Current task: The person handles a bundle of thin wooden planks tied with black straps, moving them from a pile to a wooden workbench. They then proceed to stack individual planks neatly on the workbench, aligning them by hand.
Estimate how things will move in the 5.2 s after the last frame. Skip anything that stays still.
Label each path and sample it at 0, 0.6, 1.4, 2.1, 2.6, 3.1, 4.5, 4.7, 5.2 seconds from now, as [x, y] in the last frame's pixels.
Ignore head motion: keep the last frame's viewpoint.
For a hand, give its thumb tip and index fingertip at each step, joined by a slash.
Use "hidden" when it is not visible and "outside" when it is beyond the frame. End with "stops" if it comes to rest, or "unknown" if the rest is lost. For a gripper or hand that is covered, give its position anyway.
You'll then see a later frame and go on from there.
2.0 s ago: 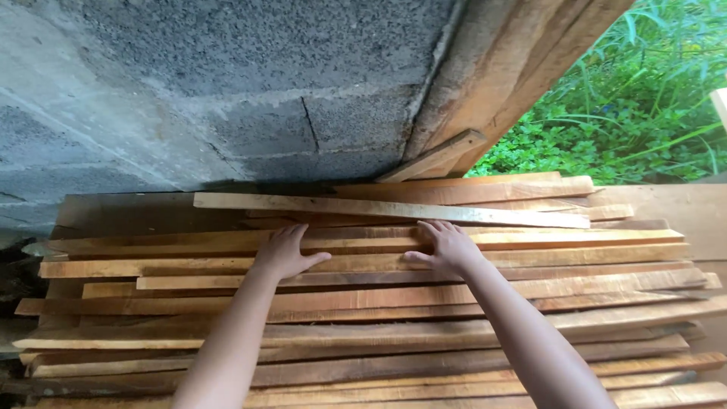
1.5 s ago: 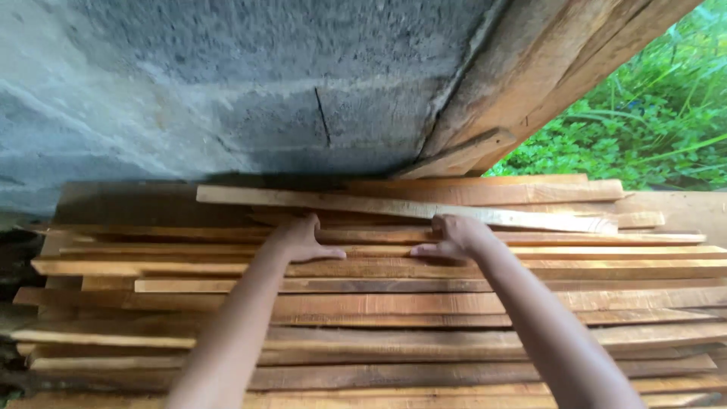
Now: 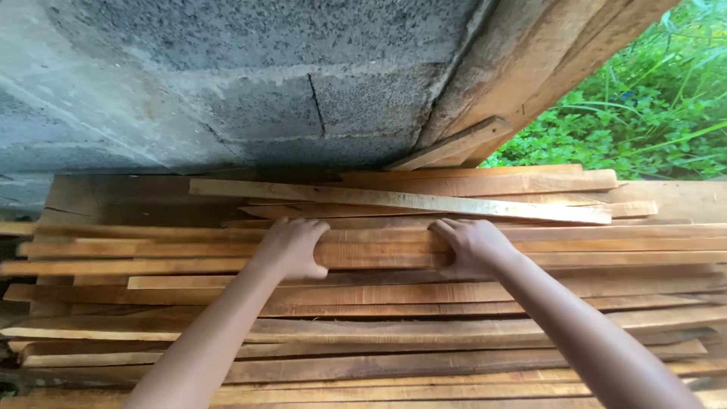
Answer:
long pale wooden plank: [409, 278] [409, 278] [409, 278] [409, 278] [416, 281] [417, 286] outside outside outside
long brown saw-marked plank: [381, 294] [381, 294] [381, 294] [381, 294] [382, 299] [383, 302] outside stops
shorter pale yellow plank: hidden [398, 261] [389, 258] [408, 401] stops
golden plank with dark middle: hidden [379, 245] [359, 234] [361, 367] [361, 367] [361, 367] hidden hidden hidden
left hand: [322, 276]/[323, 229] [337, 322]/[327, 286] [323, 267]/[316, 229] [327, 374]/[309, 326] [349, 325]/[327, 270] [343, 323]/[324, 287] outside outside outside
right hand: [436, 268]/[433, 227] [446, 329]/[449, 294] [452, 271]/[456, 230] [453, 363]/[457, 330] [431, 325]/[455, 274] [433, 315]/[451, 279] outside outside outside

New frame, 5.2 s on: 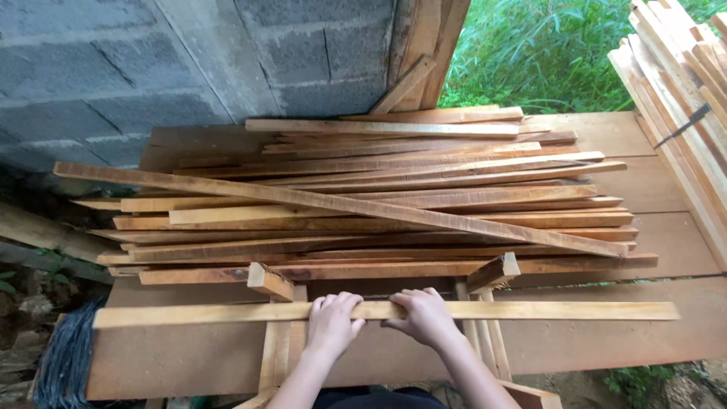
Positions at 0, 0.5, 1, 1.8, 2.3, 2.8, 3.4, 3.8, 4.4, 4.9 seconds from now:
long pale wooden plank: [384, 310] [360, 306] [365, 304] [368, 305] [369, 327] [365, 367] [366, 379] [366, 380] [371, 377] [373, 379]
left hand: [365, 325]/[360, 304] [351, 315]/[348, 296] [356, 312]/[335, 289] [360, 309]/[337, 288] [360, 334]/[336, 313] [359, 372]/[335, 350] [356, 386]/[337, 362] [361, 400]/[334, 362] [355, 387]/[341, 363] [353, 388]/[341, 372]
right hand: [385, 327]/[393, 303] [369, 315]/[374, 296] [377, 306]/[397, 294] [376, 313]/[395, 298] [378, 336]/[396, 316] [380, 376]/[399, 358] [383, 388]/[399, 369] [384, 390]/[401, 372] [390, 385]/[404, 365] [397, 387]/[418, 371]

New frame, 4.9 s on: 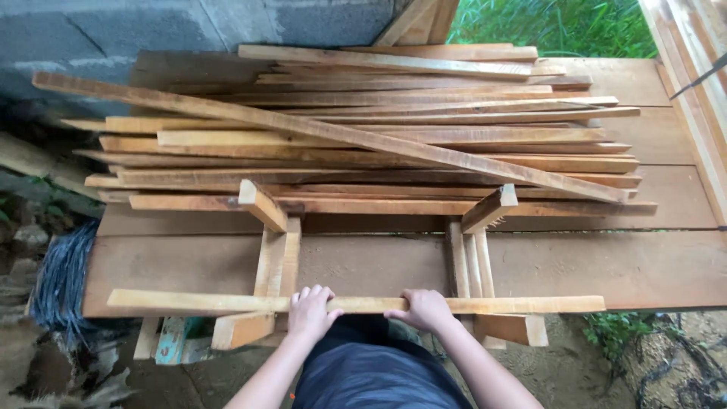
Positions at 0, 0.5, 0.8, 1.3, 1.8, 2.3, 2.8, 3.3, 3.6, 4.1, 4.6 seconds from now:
long brown saw-marked plank: [338, 134] [338, 134] [338, 134] [338, 134] [345, 134] [356, 169] [360, 143] [374, 238] [360, 251] [363, 270] [364, 287]
left hand: [341, 313]/[331, 299] [348, 309]/[337, 297] [341, 315]/[335, 296] [356, 280]/[342, 278] [320, 148]/[320, 120] [331, 186]/[325, 167] [350, 166]/[339, 144] [350, 259]/[341, 237] [347, 264]/[341, 246] [350, 289]/[339, 264] [353, 311]/[338, 275]
right hand: [384, 313]/[406, 302] [389, 313]/[403, 300] [390, 311]/[392, 292] [380, 272]/[389, 268] [410, 167]/[423, 140] [424, 187]/[428, 165] [418, 162]/[429, 125] [404, 259]/[416, 235] [391, 263]/[399, 247] [385, 282]/[398, 263] [379, 308]/[397, 283]

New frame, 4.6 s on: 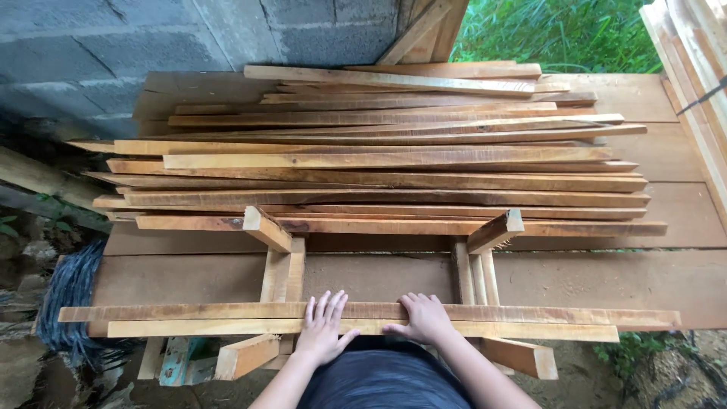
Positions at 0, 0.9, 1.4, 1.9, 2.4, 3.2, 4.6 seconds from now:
long brown saw-marked plank: [369, 311] [378, 261] [371, 259] stops
reddish plank with dark knot: [400, 226] [400, 226] [409, 227] [430, 195] [396, 222] [395, 287] [392, 305]
left hand: [357, 332]/[343, 295] [358, 340]/[349, 313] [365, 336]/[359, 314] [348, 220]/[338, 183] [348, 235]/[333, 211] [349, 297]/[343, 279] [344, 341]/[348, 326]
right hand: [384, 330]/[402, 303] [384, 268]/[399, 253] [409, 236]/[408, 212] [427, 202]/[423, 184] [441, 235]/[449, 215] [393, 295]/[403, 277] [377, 313]/[393, 300]

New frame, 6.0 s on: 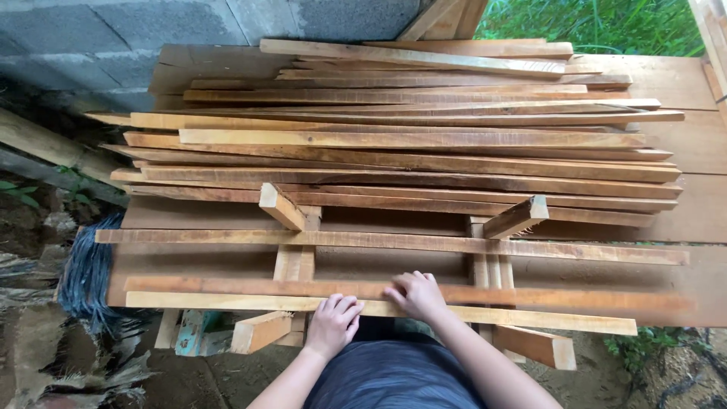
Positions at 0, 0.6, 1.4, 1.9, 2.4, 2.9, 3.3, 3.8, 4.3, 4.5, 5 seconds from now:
shorter pale yellow plank: [411, 140] [411, 140] [404, 121] [405, 137] [397, 198] [391, 264] [394, 278] stops
left hand: [357, 318]/[359, 306] [370, 298]/[366, 283] [377, 149]/[367, 118] [358, 161]/[358, 151] [369, 226]/[346, 204] [360, 273]/[348, 255] [362, 289]/[345, 266] [369, 306]/[344, 266] [372, 312]/[354, 270] [376, 321]/[355, 276] [367, 334]/[364, 294]
right hand: [386, 291]/[394, 283] [386, 298]/[393, 286] [440, 155]/[461, 124] [453, 161]/[461, 147] [439, 225]/[464, 205] [414, 277]/[433, 267] [413, 286]/[426, 271] [412, 291]/[426, 275] [403, 287]/[422, 276] [407, 288]/[423, 274] [410, 282]/[426, 276]

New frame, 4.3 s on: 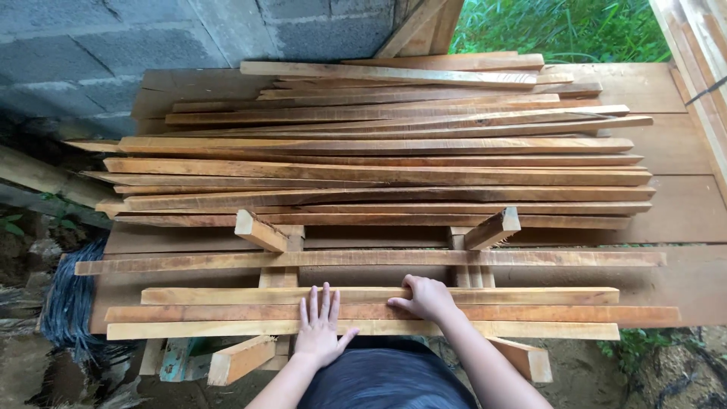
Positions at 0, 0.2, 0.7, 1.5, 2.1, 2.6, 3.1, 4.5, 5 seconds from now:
orange plank with angled end: [377, 174] [377, 174] [377, 174] [377, 174] [377, 174] [367, 170] [368, 168] [373, 307] [371, 306]
left hand: [357, 328]/[337, 287] [361, 337]/[338, 292] [353, 351]/[350, 310] [352, 328]/[351, 320] [365, 327]/[361, 330] [347, 184]/[337, 161] [333, 178]/[327, 158] [349, 320]/[338, 282] [356, 322]/[344, 284]
right hand: [387, 301]/[407, 289] [391, 302]/[407, 287] [394, 296]/[411, 289] [373, 300]/[384, 287] [369, 299]/[380, 287] [392, 181]/[401, 163] [404, 179]/[410, 162] [392, 314]/[393, 290] [380, 293]/[399, 288]

